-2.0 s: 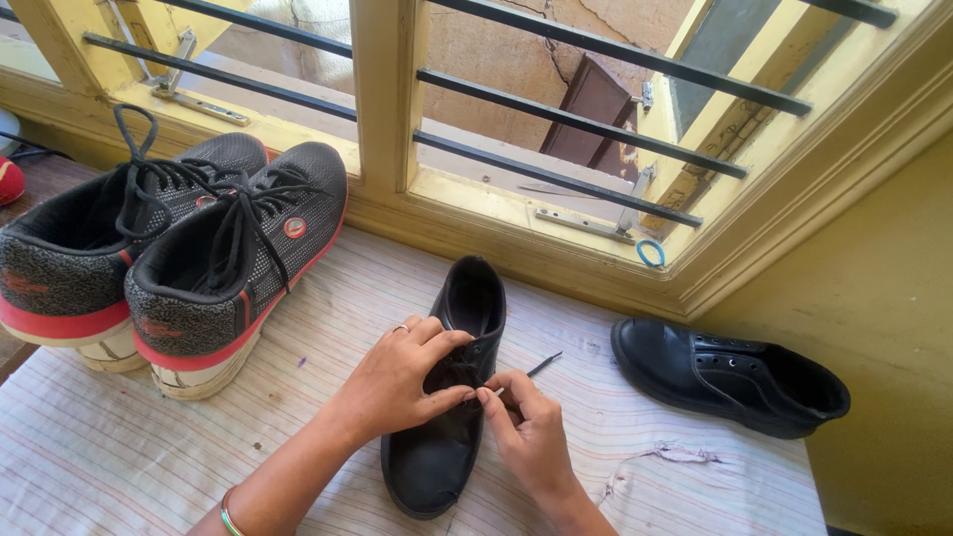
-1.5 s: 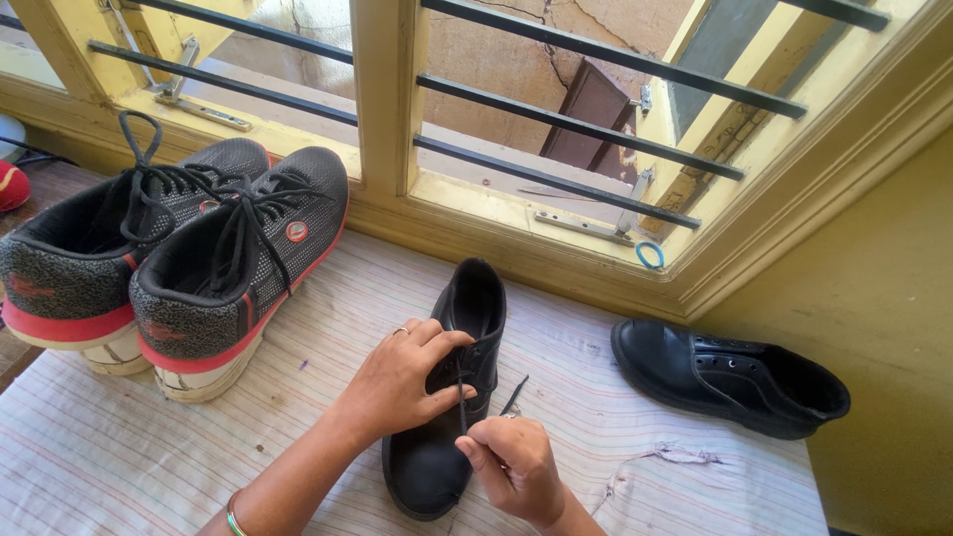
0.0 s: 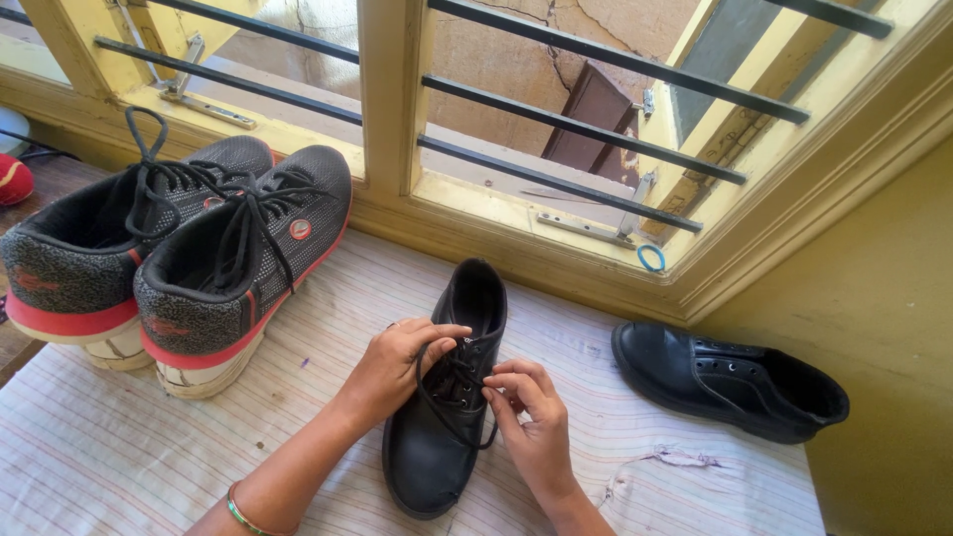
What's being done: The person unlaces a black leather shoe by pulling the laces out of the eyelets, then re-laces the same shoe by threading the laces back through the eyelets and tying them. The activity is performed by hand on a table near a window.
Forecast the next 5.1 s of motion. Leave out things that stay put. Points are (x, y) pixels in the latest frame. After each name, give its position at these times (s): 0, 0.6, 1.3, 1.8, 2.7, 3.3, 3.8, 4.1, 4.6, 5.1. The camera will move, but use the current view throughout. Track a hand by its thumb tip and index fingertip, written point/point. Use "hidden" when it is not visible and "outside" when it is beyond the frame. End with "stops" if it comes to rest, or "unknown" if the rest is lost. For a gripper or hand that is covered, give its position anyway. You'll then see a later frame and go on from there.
left hand: (453, 344)/(462, 330) (470, 396)/(473, 338) (470, 394)/(473, 338) (466, 393)/(470, 340) (455, 388)/(468, 339) (455, 354)/(467, 335) (441, 330)/(453, 315) (440, 329)/(456, 322) (458, 385)/(459, 337) (457, 393)/(457, 378)
right hand: (486, 392)/(485, 386) (494, 390)/(492, 383) (488, 392)/(488, 389) (484, 412)/(489, 409) (515, 410)/(506, 382) (507, 394)/(502, 376) (476, 401)/(480, 379) stops

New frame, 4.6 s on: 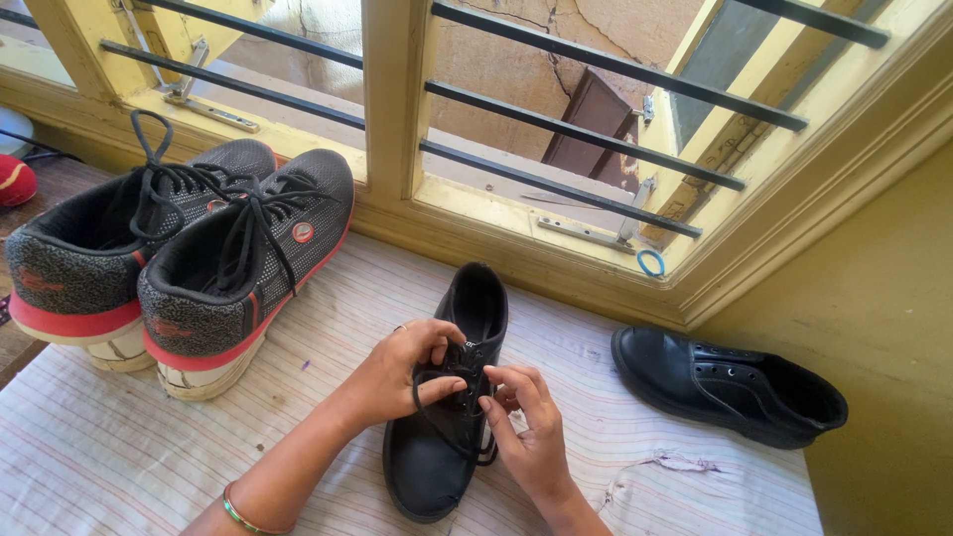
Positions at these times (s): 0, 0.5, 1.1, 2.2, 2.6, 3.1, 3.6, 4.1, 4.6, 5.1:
left hand: (459, 387)/(461, 339) (458, 395)/(459, 380) (451, 379)/(450, 359) (449, 403)/(445, 384) (448, 377)/(451, 361) (456, 383)/(465, 368) (458, 388)/(463, 375) (452, 379)/(455, 363) (458, 382)/(461, 365) (460, 386)/(465, 371)

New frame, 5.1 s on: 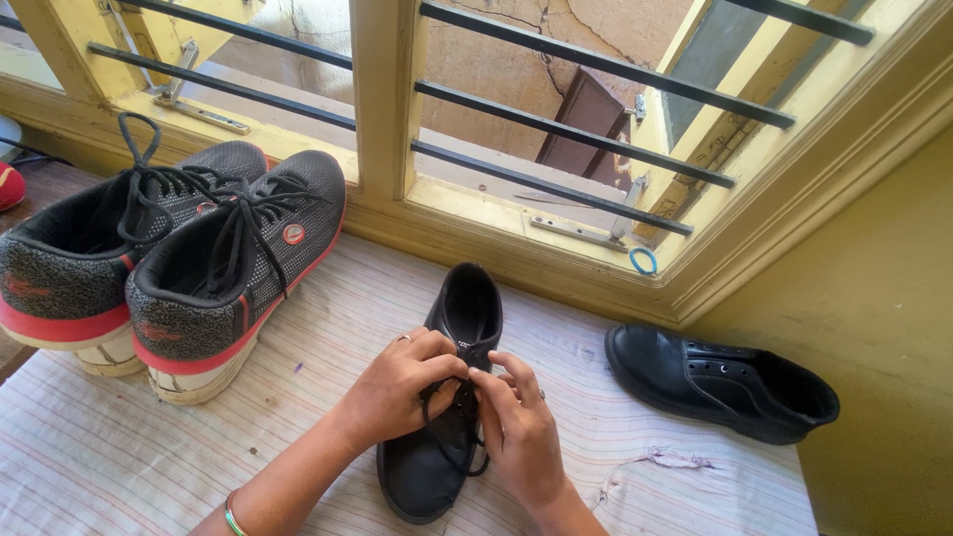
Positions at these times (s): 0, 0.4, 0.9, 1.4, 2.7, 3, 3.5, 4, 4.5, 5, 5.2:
black shoelace: (465, 387) (464, 387) (466, 384) (465, 388) (474, 376) (458, 376) (452, 382) (449, 374) (425, 330) (392, 317) (392, 317)
left hand: (455, 388)/(460, 373) (455, 386)/(459, 371) (454, 388)/(457, 372) (452, 386)/(455, 369) (433, 394)/(438, 383) (416, 360)/(441, 353) (440, 359)/(444, 348) (437, 352)/(440, 352) (352, 286)/(374, 277) (464, 397)/(451, 370) (463, 391)/(453, 374)
right hand: (480, 394)/(477, 374) (479, 398)/(480, 372) (471, 406)/(482, 397) (459, 429)/(474, 429) (563, 356)/(550, 354) (539, 369)/(559, 337) (461, 421)/(464, 370) (463, 420)/(455, 388) (460, 420)/(457, 400) (482, 398)/(491, 357) (471, 407)/(482, 362)

